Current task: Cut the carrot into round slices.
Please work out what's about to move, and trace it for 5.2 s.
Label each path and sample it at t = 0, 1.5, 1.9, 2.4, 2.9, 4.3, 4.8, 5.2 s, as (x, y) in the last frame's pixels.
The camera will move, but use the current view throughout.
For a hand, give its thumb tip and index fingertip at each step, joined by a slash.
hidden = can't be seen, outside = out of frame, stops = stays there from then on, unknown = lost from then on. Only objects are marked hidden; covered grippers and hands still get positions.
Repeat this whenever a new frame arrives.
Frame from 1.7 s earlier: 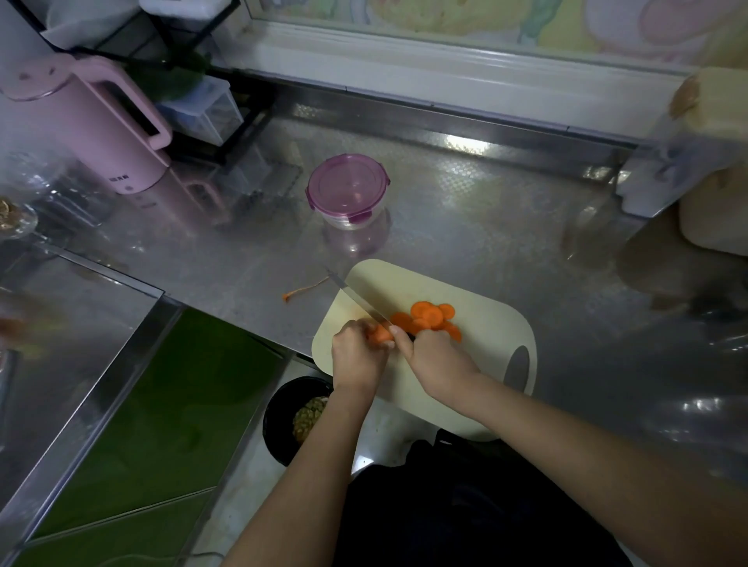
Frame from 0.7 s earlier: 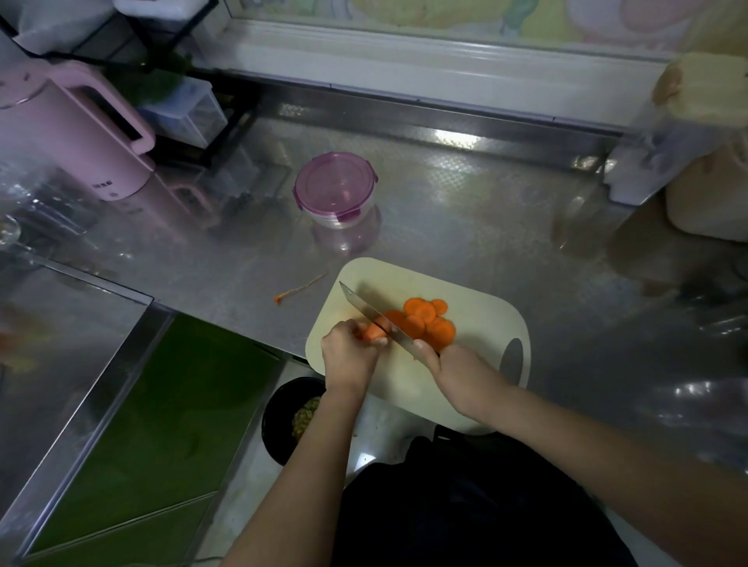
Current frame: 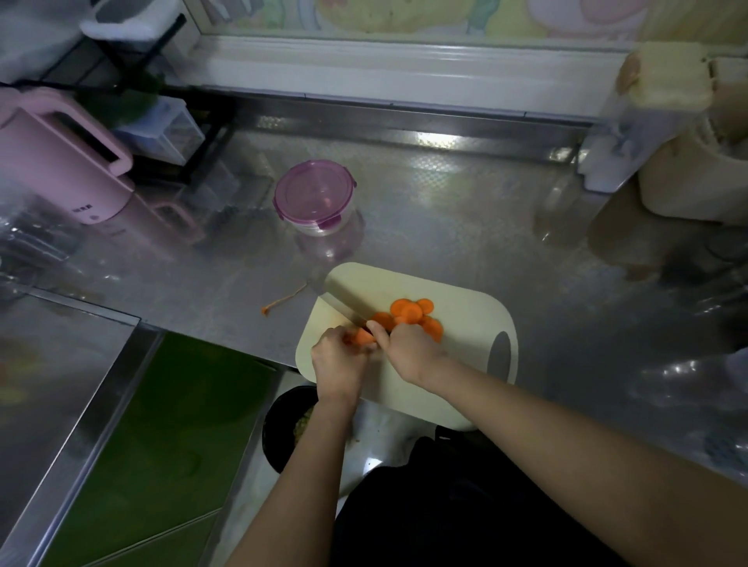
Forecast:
steel kitchen knife with black handle: (354, 317) (371, 327) (371, 327) (352, 316) (347, 311) (368, 311) (365, 322) (364, 320)
right hand: (375, 321)/(380, 336) (393, 330)/(404, 356) (396, 337)/(396, 348) (366, 321)/(373, 332) (376, 312)/(377, 308) (390, 312)/(397, 342) (388, 323)/(393, 344) (386, 324)/(392, 346)

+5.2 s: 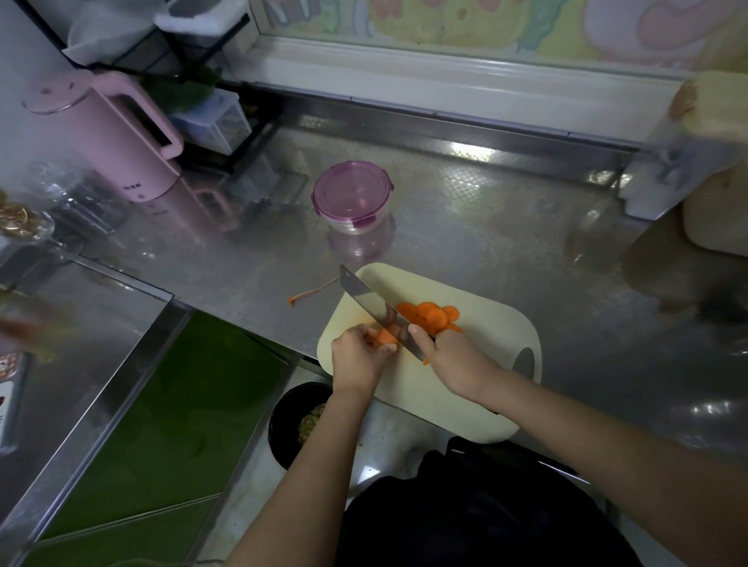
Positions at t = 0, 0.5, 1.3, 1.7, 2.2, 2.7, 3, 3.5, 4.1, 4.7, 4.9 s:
steel kitchen knife with black handle: (389, 319) (370, 308) (391, 326) (380, 318) (389, 314) (391, 321) (379, 317) (376, 312) (389, 316) (394, 326) (392, 320)
right hand: (411, 325)/(414, 348) (384, 310)/(396, 328) (406, 339)/(410, 344) (406, 324)/(406, 327) (411, 319)/(413, 344) (413, 326)/(423, 361) (398, 320)/(400, 319) (394, 315)/(399, 322) (415, 321)/(424, 360) (417, 331)/(415, 323) (418, 328)/(415, 327)

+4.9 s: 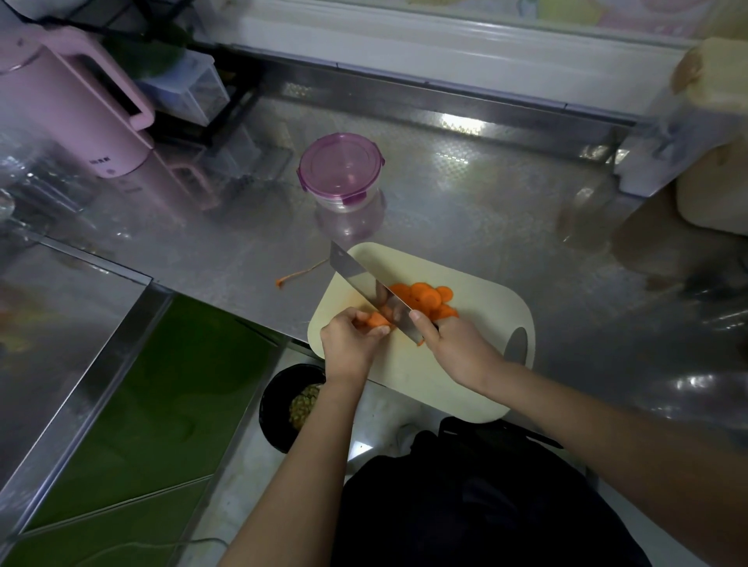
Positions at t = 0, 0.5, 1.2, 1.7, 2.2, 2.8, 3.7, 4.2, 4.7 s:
steel kitchen knife with black handle: (386, 302) (380, 305) (366, 298) (360, 294) (383, 308) (380, 307) (372, 290) (382, 293) (385, 306)
right hand: (413, 310)/(409, 308) (408, 315)/(424, 351) (383, 303)/(389, 306) (374, 293)/(394, 321) (401, 313)/(405, 317) (399, 322)/(405, 336) (393, 296)/(394, 296) (406, 300)/(411, 334) (416, 319)/(414, 353)

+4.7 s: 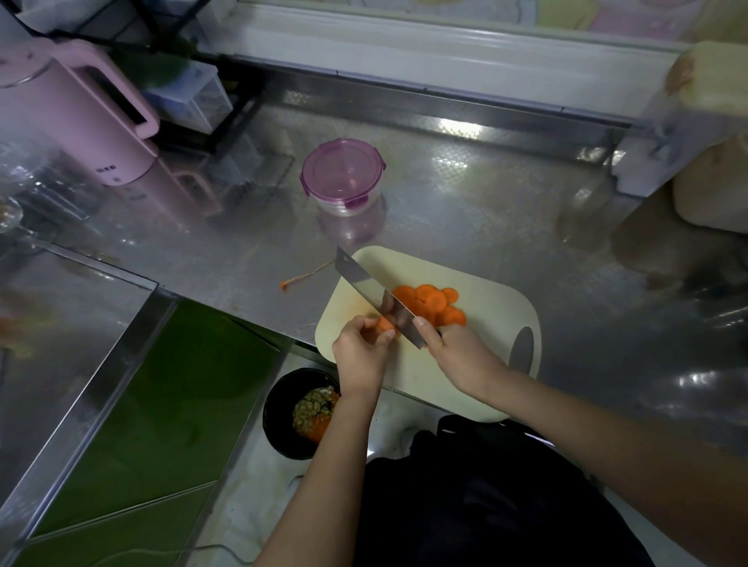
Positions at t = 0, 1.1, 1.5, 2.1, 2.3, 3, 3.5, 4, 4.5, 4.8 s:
steel kitchen knife with black handle: (389, 306) (364, 297) (369, 295) (381, 310) (373, 305) (384, 297) (383, 300) (373, 304) (369, 301) (364, 296)
right hand: (419, 319)/(418, 353) (385, 300)/(390, 310) (386, 297)/(393, 305) (414, 321)/(410, 309) (390, 311)/(403, 343) (407, 296)/(416, 331) (410, 302)/(425, 345) (397, 310)/(409, 326) (390, 307)/(402, 323) (382, 300)/(399, 313)

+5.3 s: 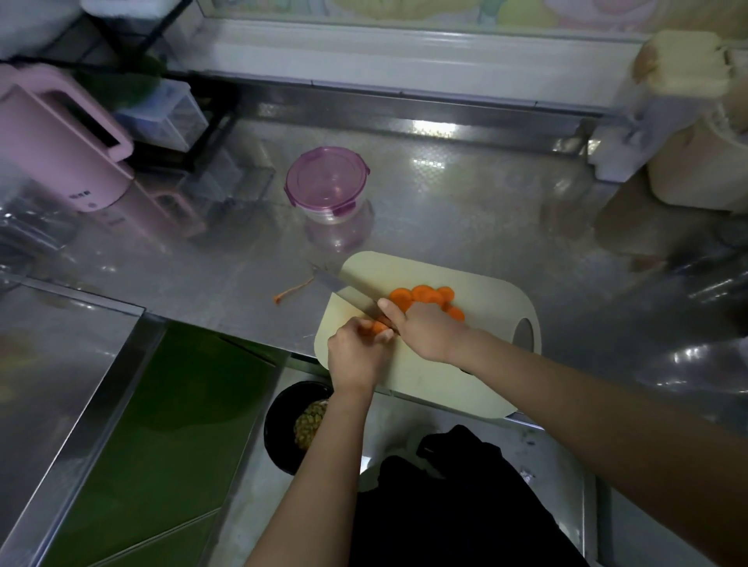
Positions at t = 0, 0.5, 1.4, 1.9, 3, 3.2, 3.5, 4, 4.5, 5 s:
steel kitchen knife with black handle: (363, 302) (385, 317) (369, 311) (385, 292) (382, 312) (373, 308) (368, 304) (394, 320) (371, 306) (365, 310)
right hand: (391, 309)/(393, 308) (406, 319)/(415, 334) (382, 311)/(398, 350) (405, 297)/(404, 310) (413, 326)/(411, 331) (393, 320)/(407, 335) (390, 310)/(395, 311) (421, 336)/(432, 349) (398, 314)/(394, 307) (382, 311)/(409, 331)

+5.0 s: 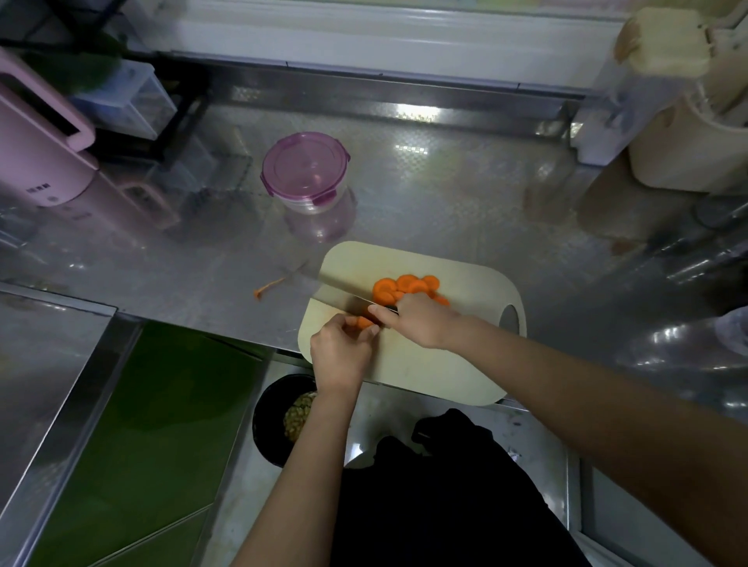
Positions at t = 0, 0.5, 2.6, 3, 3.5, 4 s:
steel kitchen knife with black handle: (348, 302) (370, 291) (362, 303) (375, 295) (370, 302) (382, 293)
right hand: (366, 303)/(394, 321) (399, 300)/(413, 320) (392, 329)/(393, 305) (396, 313)/(399, 314) (394, 319)/(403, 333) (405, 309)/(410, 338)

